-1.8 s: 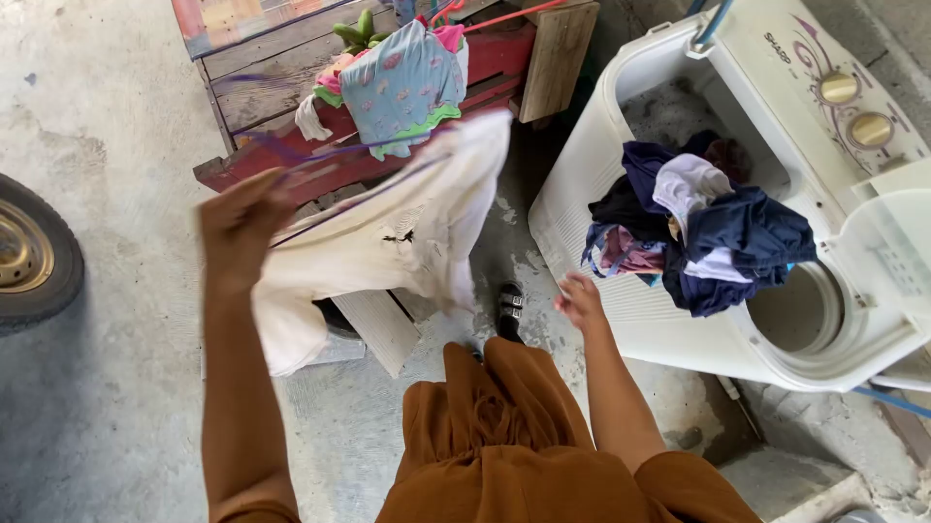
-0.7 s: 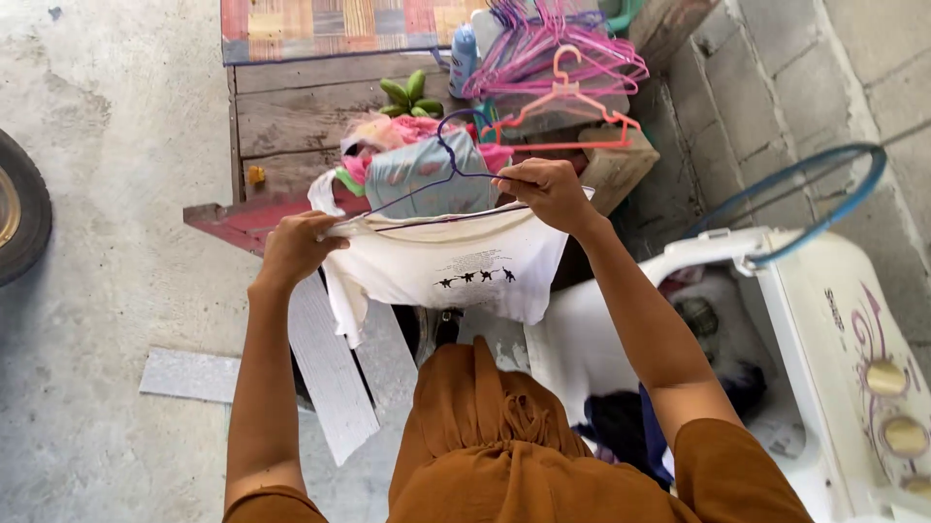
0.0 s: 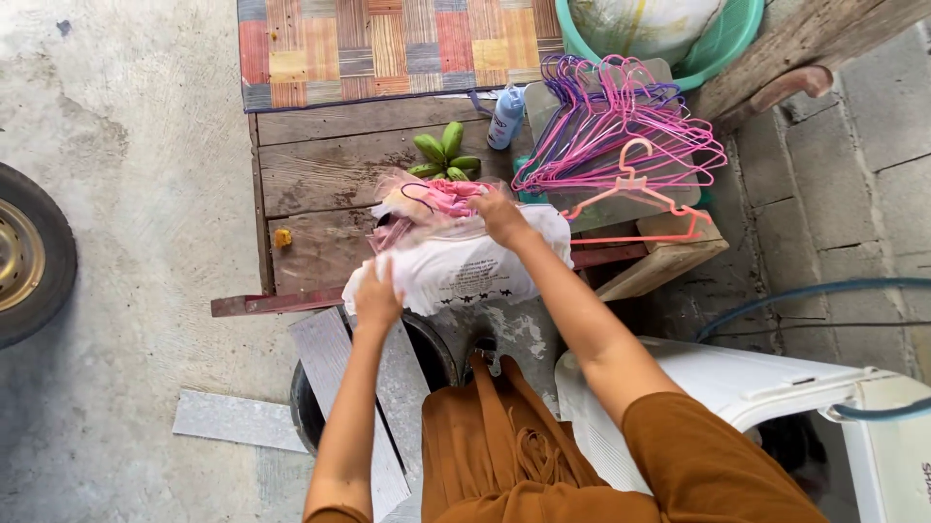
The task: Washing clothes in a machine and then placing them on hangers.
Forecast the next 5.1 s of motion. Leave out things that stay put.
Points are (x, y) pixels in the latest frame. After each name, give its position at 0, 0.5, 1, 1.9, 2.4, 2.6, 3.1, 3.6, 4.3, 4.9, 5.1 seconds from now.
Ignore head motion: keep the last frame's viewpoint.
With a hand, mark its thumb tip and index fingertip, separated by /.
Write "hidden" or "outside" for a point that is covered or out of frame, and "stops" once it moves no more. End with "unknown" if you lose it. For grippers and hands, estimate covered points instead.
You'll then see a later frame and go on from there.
white T-shirt with black print: (465, 270) (450, 264) (434, 261) stops
off-white shirt with small logo: hidden hidden hidden hidden hidden outside outside outside outside (672, 511) (604, 464)
left hand: (405, 289)/(389, 253) (470, 320)/(469, 284) (669, 445)/(698, 434) outside outside outside outside outside outside (628, 466)/(629, 468) (580, 393)/(582, 404)
right hand: (486, 211)/(465, 203) (545, 278)/(536, 260) outside outside outside outside outside outside outside (736, 521)/(778, 475) (681, 501)/(695, 441)

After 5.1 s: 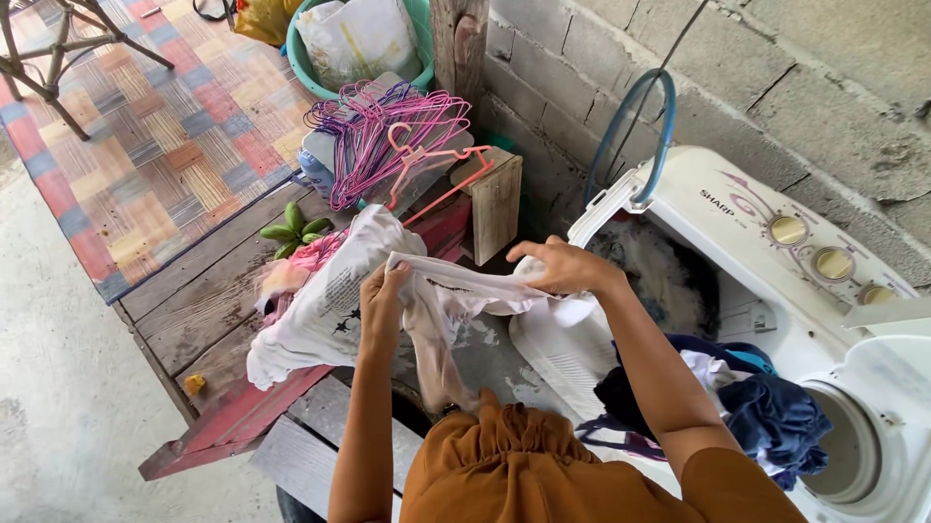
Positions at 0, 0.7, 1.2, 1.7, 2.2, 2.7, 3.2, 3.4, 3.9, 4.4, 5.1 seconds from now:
peach plastic hanger: (429, 164) (429, 164) (429, 164) (431, 163) (434, 166) (435, 160) (433, 184) (433, 187) (491, 140) (414, 272) (353, 275)
off-white shirt with small logo: (458, 305) (445, 294) (429, 283) (406, 260) (405, 263) (409, 260) (410, 256) (409, 256) (409, 259) (404, 279) (255, 339)
left hand: (401, 265)/(412, 273) (418, 282)/(380, 267) (356, 269)/(357, 250) (363, 214)/(371, 206) (356, 218)/(353, 199) (367, 225)/(362, 203) (369, 231)/(363, 207) (367, 231)/(361, 209) (362, 241)/(359, 211) (369, 272)/(365, 243) (296, 354)/(289, 333)
right hand: (521, 291)/(510, 250) (424, 251)/(441, 248) (424, 211)/(427, 202) (441, 133)/(452, 137) (432, 140)/(432, 135) (441, 138)/(438, 132) (424, 168)/(429, 170) (425, 172)/(433, 176) (490, 121)/(489, 127) (408, 266)/(401, 263) (320, 252)/(341, 271)

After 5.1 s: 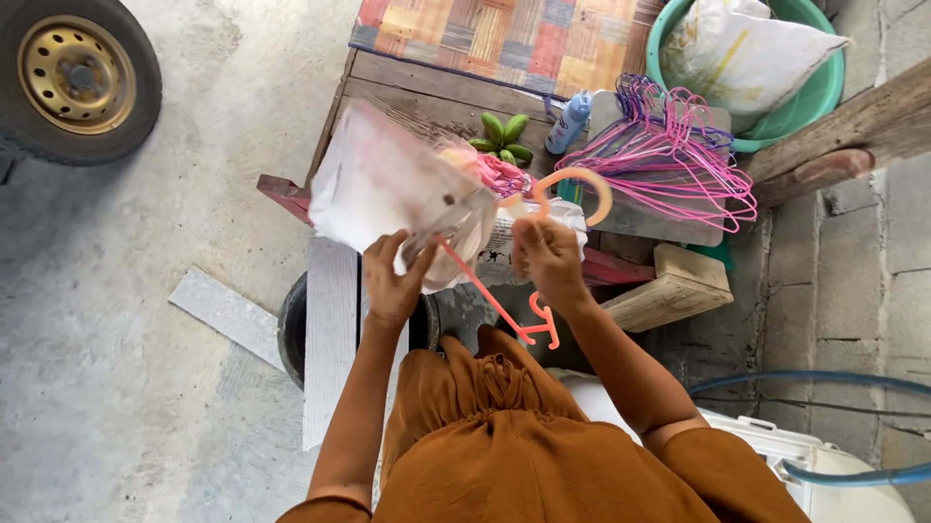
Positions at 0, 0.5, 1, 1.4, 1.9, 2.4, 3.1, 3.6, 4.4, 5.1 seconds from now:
peach plastic hanger: (516, 247) (482, 193) (455, 177) (508, 194) (487, 229) (493, 139) hidden hidden hidden hidden
off-white shirt with small logo: (400, 189) (432, 181) (419, 208) (411, 237) (467, 268) (478, 221) (500, 243) stops
left hand: (422, 258)/(437, 243) (460, 321)/(449, 292) (398, 283)/(377, 257) (285, 193)/(284, 171) (377, 261)/(373, 208) (422, 201)/(423, 168) (501, 318)/(526, 299) outside outside outside
right hand: (529, 224)/(521, 251) (496, 120)/(488, 152) (446, 171)/(454, 182) (501, 199)/(501, 193) (488, 230)/(523, 228) (490, 141)/(501, 141) (599, 312)/(607, 302) outside outside outside

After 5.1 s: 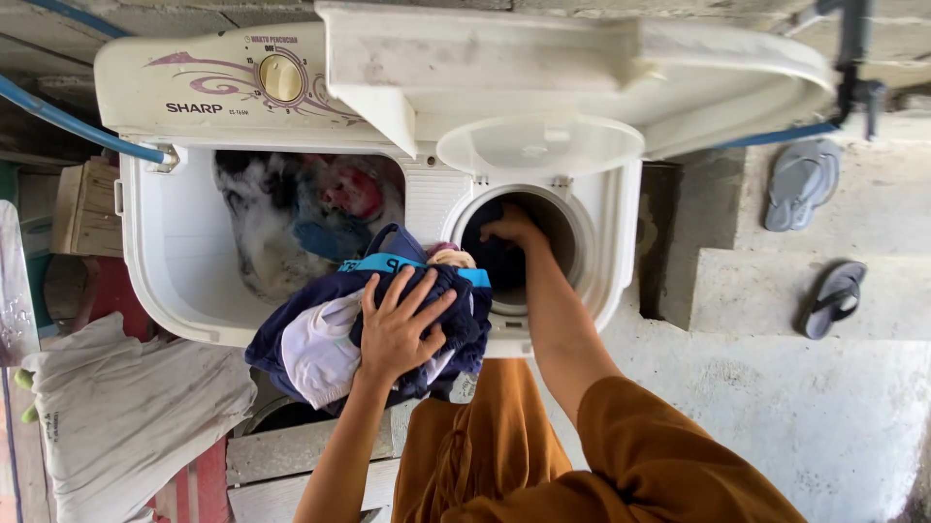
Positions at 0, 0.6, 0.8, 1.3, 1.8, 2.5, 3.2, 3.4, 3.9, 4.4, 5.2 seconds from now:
navy shirt with white lettering: (498, 250) (536, 332) (575, 386) (533, 327) (554, 265) (528, 314) (574, 341) (545, 323) (524, 293) (527, 243) outside
left hand: (437, 323)/(452, 293) (579, 340)/(581, 294) (590, 485)/(628, 481) (463, 276)/(458, 245) (608, 233)/(604, 212) (509, 265)/(536, 236) (566, 460)/(586, 428) (445, 265)/(456, 241) (586, 229)/(580, 231) (576, 207)/(564, 193) outside
right hand: (480, 239)/(491, 210) (662, 267)/(628, 235) (564, 319)/(564, 288) (593, 328)/(617, 351) (469, 326)/(473, 317) (625, 324)/(610, 273) (628, 267)/(588, 239) (624, 322)/(679, 310) (467, 353)/(467, 372) (466, 273)/(450, 255) outside

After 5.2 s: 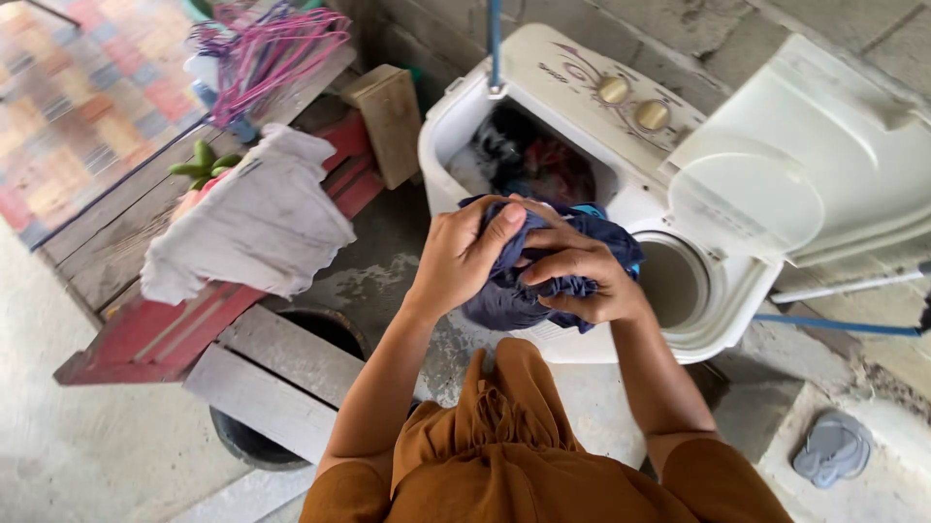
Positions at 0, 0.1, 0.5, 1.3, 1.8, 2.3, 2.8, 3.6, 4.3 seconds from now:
navy shirt with white lettering: (516, 276) (477, 272) (363, 304) (331, 342) (391, 361) (369, 334) (362, 284) (357, 349) (383, 365)
left hand: (516, 212)/(520, 215) (420, 199)/(439, 216) (338, 263)/(353, 285) (133, 355)/(108, 332) (378, 327)/(374, 313) (313, 320)/(312, 303) (282, 282)/(270, 272) (375, 339)/(340, 305) (383, 317)/(370, 301)
right hand: (539, 307)/(532, 285) (520, 292)/(526, 267) (366, 352)/(372, 289) (398, 316)/(410, 305) (393, 366)/(380, 327) (422, 331)/(420, 318) (413, 277)/(412, 238) (351, 303)/(328, 277) (371, 312)/(373, 303)

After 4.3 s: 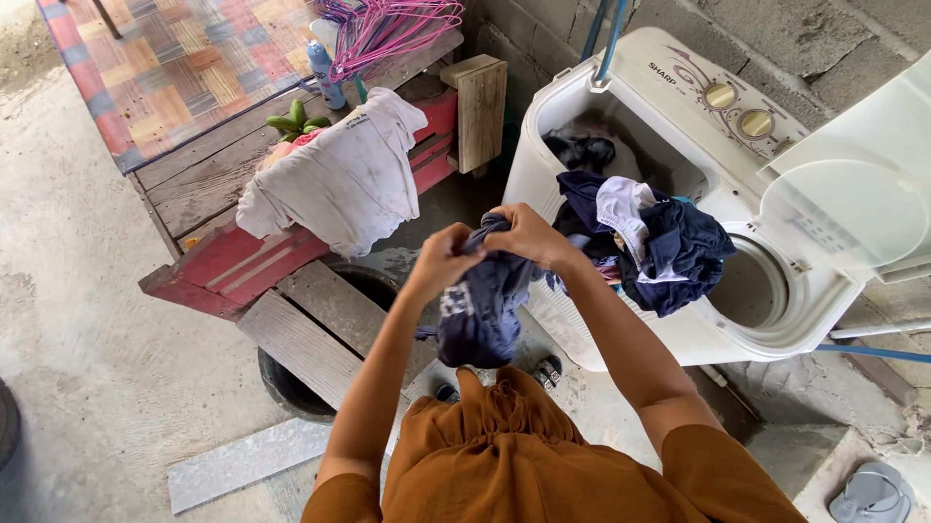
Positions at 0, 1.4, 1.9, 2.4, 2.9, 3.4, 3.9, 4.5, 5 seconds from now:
navy shirt with white lettering: (480, 298) (465, 297) (506, 241) (529, 163) (491, 97) (478, 55) (459, 48) (464, 82) (462, 29)
left hand: (486, 254)/(474, 239) (448, 262)/(454, 242) (487, 231)/(487, 205) (521, 164)/(535, 145) (507, 120)/(502, 99) (407, 112)/(422, 105) (417, 42)/(420, 16) (379, 94)/(392, 89) (351, 50)/(363, 36)
right hand: (483, 243)/(483, 237) (487, 272)/(487, 251) (549, 222)/(519, 224) (521, 141)/(519, 108) (518, 68)/(510, 20) outside (544, 5)/outside (533, 52)/(533, 51) outside

